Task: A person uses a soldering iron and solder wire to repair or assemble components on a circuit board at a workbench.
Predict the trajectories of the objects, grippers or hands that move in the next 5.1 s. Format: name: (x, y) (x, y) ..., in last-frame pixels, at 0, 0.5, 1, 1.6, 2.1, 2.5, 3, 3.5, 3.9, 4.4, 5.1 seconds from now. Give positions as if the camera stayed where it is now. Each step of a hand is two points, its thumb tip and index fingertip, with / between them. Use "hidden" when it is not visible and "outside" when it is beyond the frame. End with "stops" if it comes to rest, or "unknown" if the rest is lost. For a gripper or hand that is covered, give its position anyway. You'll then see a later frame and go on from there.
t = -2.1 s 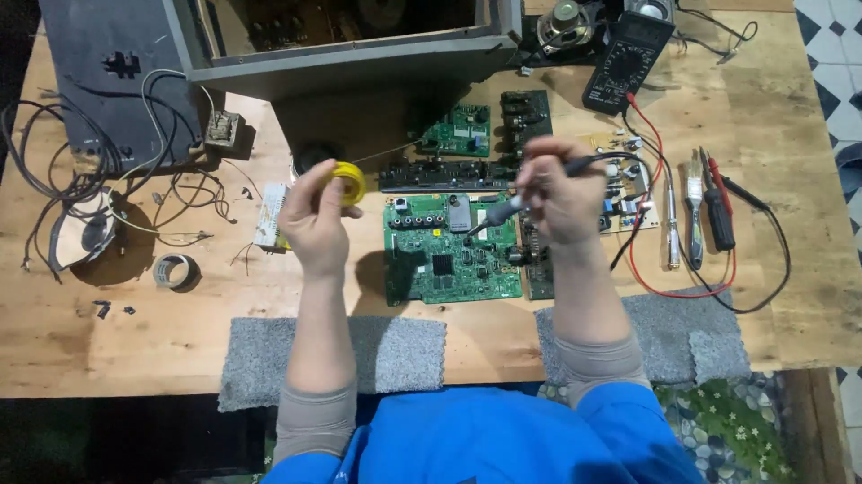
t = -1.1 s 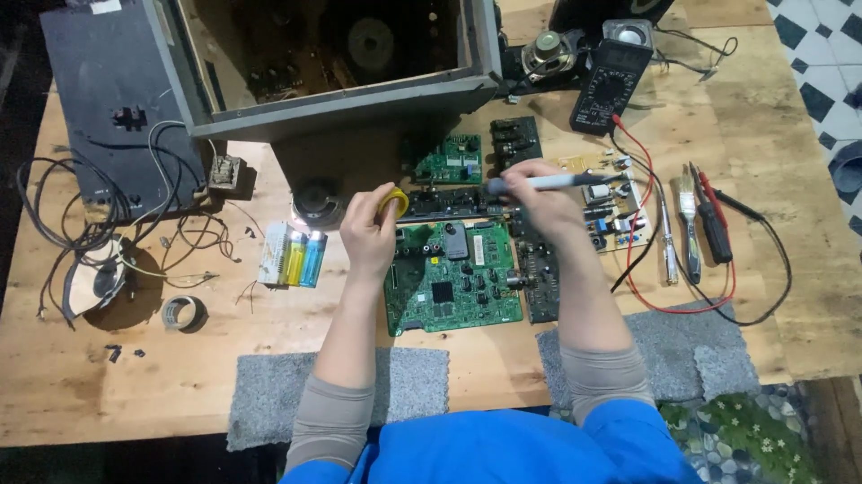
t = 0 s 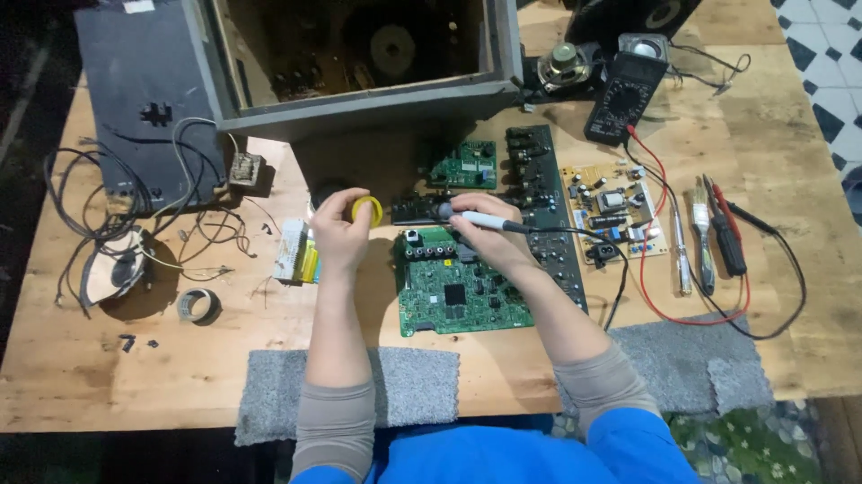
yellow solder wire spool: (366, 211) (373, 213) (374, 213) (375, 212) (368, 214) (367, 216) (364, 226) (358, 226) (360, 228) stops
left hand: (368, 204)/(369, 194) (374, 206)/(375, 195) (376, 207)/(375, 195) (378, 208)/(377, 196) (370, 208)/(369, 198) (371, 210)/(369, 198) (362, 221)/(363, 210) (350, 221)/(354, 210) (357, 222)/(356, 212) (356, 222)/(358, 215) (364, 223)/(366, 216)
right hand: (453, 218)/(450, 209) (448, 218)/(447, 208) (447, 220)/(446, 209) (443, 223)/(442, 211) (441, 223)/(444, 215) (438, 226)/(438, 216) (444, 219)/(439, 210) (450, 203)/(461, 206) (456, 206)/(456, 213) (433, 217)/(444, 215) (439, 214)/(446, 214)

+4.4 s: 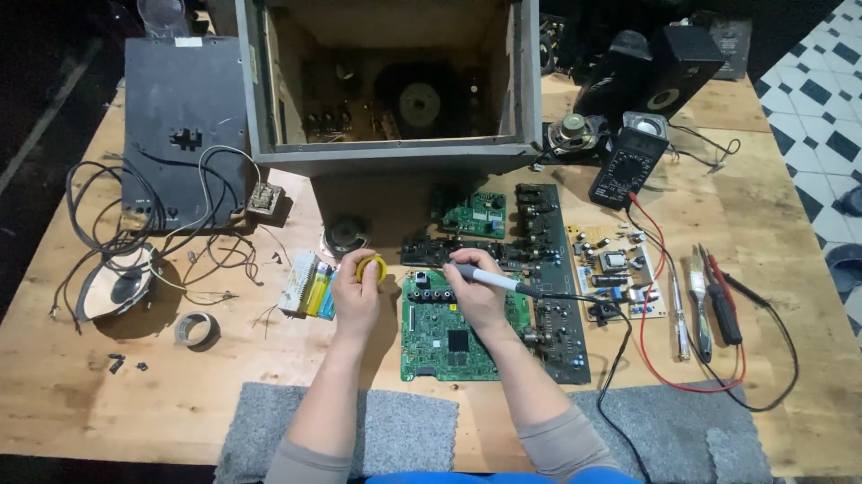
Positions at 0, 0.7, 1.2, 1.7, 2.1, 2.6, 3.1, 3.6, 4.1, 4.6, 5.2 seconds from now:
yellow solder wire spool: (372, 269) (376, 271) (389, 275) (394, 277) (402, 279) (407, 280) (423, 262) (415, 266) (430, 269) (430, 265) (437, 268)
grey corded soldering iron: (490, 278) (497, 280) (488, 282) (493, 279) (516, 280) (514, 274) (513, 267) (517, 268) (545, 263) (523, 274) (531, 272)
left hand: (369, 262)/(372, 255) (377, 264)/(379, 257) (392, 268)/(394, 261) (396, 271)/(399, 265) (405, 276)/(409, 269) (409, 278)/(415, 271) (424, 257)/(430, 251) (416, 261)/(421, 252) (434, 262)/(437, 257) (434, 261)/(437, 254) (444, 262)/(446, 255)
right hand: (446, 264)/(457, 263) (453, 262)/(460, 263) (444, 264)/(452, 265) (453, 263)/(459, 264) (477, 258)/(478, 265) (474, 259)/(477, 264) (475, 254)/(480, 255) (480, 252)/(484, 253) (503, 249)/(510, 251) (483, 260)/(487, 255) (491, 260)/(498, 255)

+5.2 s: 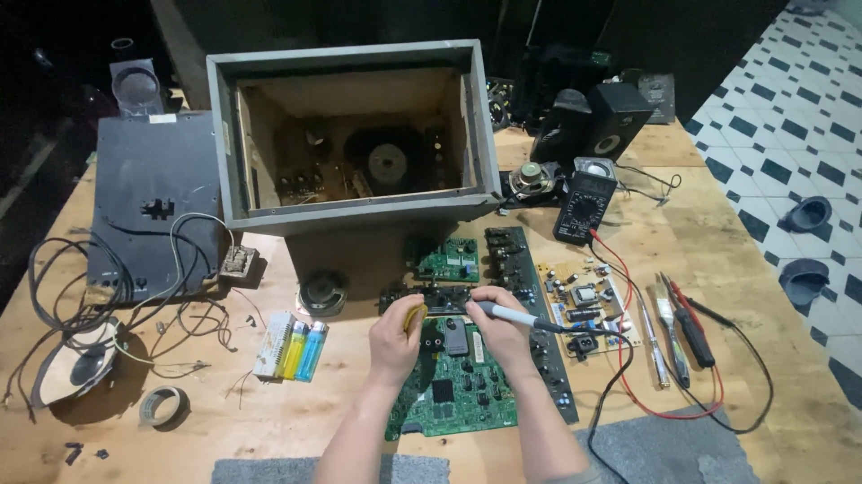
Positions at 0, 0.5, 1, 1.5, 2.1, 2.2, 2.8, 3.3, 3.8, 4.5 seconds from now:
grey corded soldering iron: (506, 313) (513, 313) (521, 311) (533, 311) (517, 311) (518, 312) stops
right hand: (467, 304)/(473, 299) (471, 303)/(477, 301) (482, 300)/(485, 299) (495, 297)/(499, 297) (480, 300)/(483, 297) (479, 301)/(484, 298) (487, 303)/(488, 302) stops

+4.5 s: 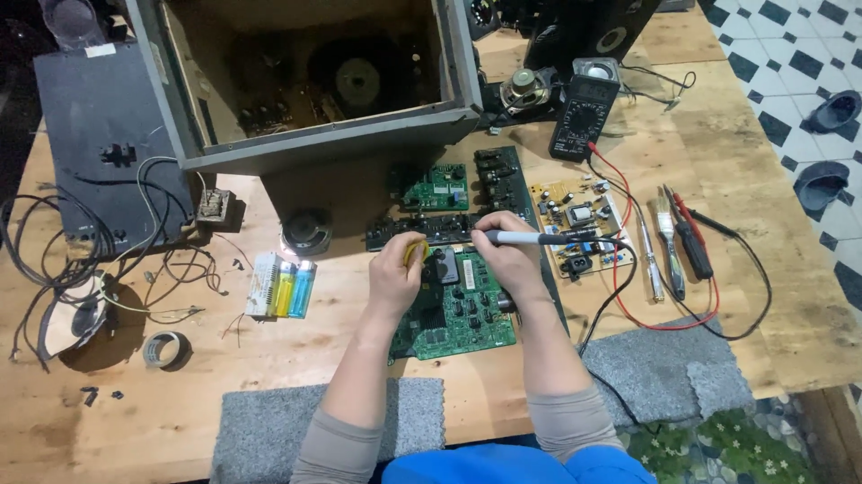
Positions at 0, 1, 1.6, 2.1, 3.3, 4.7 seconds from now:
yellow solder wire spool: (416, 251) (427, 253) (429, 252) (432, 249) (447, 254) (423, 262)
grey corded soldering iron: (512, 237) (528, 235) (528, 233) (521, 234) (532, 233) (547, 224)
left hand: (418, 246)/(422, 239) (432, 247)/(432, 237) (432, 248)/(433, 235) (437, 249)/(437, 231) (454, 260)/(453, 235) (422, 255)/(427, 242)
right hand: (475, 233)/(476, 231) (486, 226)/(490, 226) (490, 224)/(492, 223) (483, 224)/(486, 223) (492, 227)/(495, 225) (503, 218)/(507, 226)

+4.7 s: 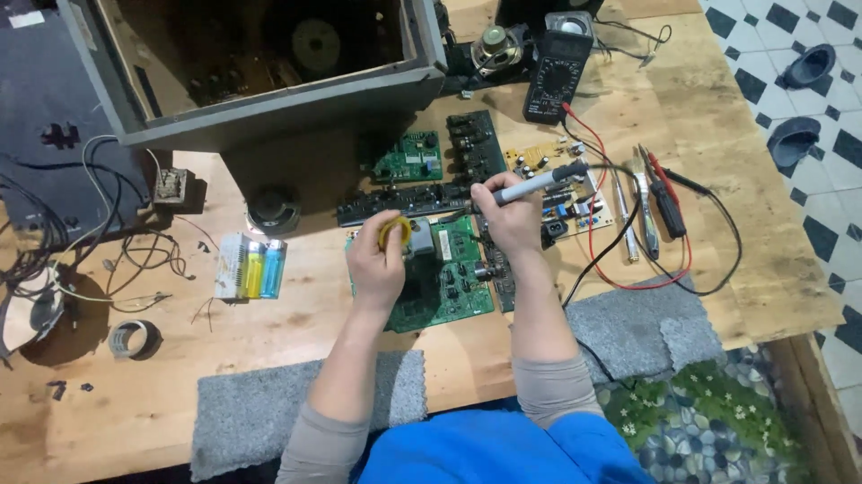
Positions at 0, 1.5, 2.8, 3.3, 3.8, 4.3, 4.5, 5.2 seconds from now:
yellow solder wire spool: (395, 234) (315, 258) (352, 246) (374, 247) (371, 250) (373, 261) (381, 264) (390, 262)
grey corded soldering iron: (520, 190) (428, 241) (462, 198) (436, 220) (441, 219) (437, 234) (441, 239) (449, 236)
left hand: (394, 227)/(398, 213) (321, 253)/(325, 243) (353, 238)/(357, 230) (378, 243)/(379, 233) (377, 244)/(378, 234) (382, 252)/(381, 244) (386, 254)/(390, 248) (394, 255)/(397, 247)
right hand: (476, 185)/(480, 193) (386, 253)/(382, 240) (418, 218)/(427, 197) (407, 233)/(408, 216) (410, 231)/(411, 216) (408, 244)/(412, 228) (412, 245)/(413, 234) (411, 244)/(416, 235)

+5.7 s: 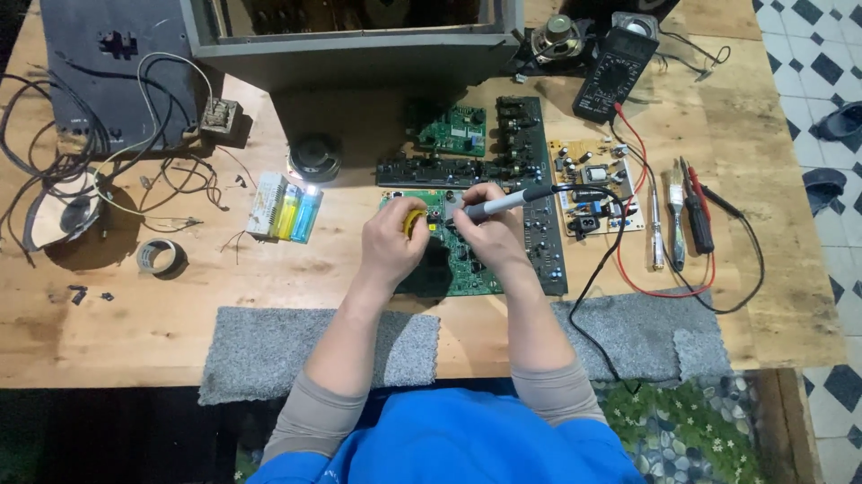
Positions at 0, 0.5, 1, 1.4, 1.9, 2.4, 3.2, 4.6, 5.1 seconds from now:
yellow solder wire spool: (416, 222) (417, 223) (380, 212) (383, 213) (380, 213) (355, 211) (351, 211) (360, 217) (367, 218)
grey corded soldering iron: (498, 204) (494, 206) (492, 212) (475, 220) (475, 222) (463, 229) (459, 234) (458, 239) (473, 229)
left hand: (423, 218)/(425, 209) (423, 219)/(427, 211) (387, 213)/(392, 204) (387, 211)/(393, 202) (385, 213)/(392, 203) (363, 214)/(366, 203) (359, 214)/(363, 202) (368, 220)/(373, 208) (374, 218)/(380, 207)
right hand: (456, 210)/(465, 200) (454, 213)/(460, 205) (443, 219)/(450, 211) (433, 226)/(437, 217) (429, 226)/(434, 215) (415, 236)/(418, 225) (411, 241)/(415, 227) (411, 240)/(415, 228) (425, 231)/(428, 224)

